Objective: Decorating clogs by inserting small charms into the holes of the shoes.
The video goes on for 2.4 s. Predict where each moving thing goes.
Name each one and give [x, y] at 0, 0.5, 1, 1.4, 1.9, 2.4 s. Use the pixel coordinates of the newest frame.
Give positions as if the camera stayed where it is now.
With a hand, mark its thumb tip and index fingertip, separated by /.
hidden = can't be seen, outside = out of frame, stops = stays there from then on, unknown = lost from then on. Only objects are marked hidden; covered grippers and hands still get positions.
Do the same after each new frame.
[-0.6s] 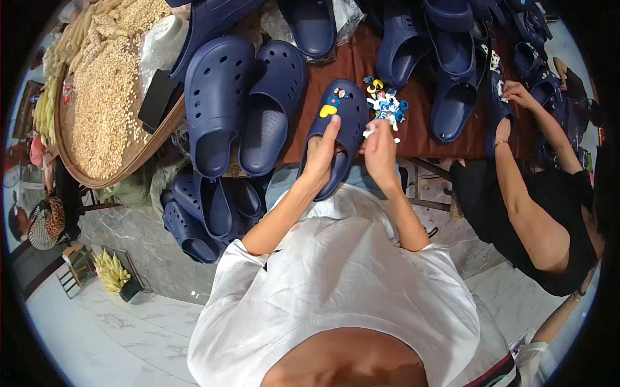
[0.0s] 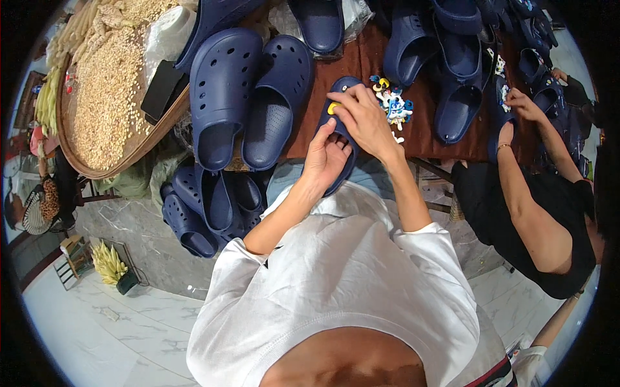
left hand: [331, 120]/[338, 116] [334, 127]/[337, 116] [330, 119]/[340, 107] stops
right hand: [340, 109]/[338, 97] [332, 117]/[339, 104] [372, 96]/[379, 88] [336, 104]/[337, 89] [372, 91]/[377, 82] [343, 92]/[347, 85]

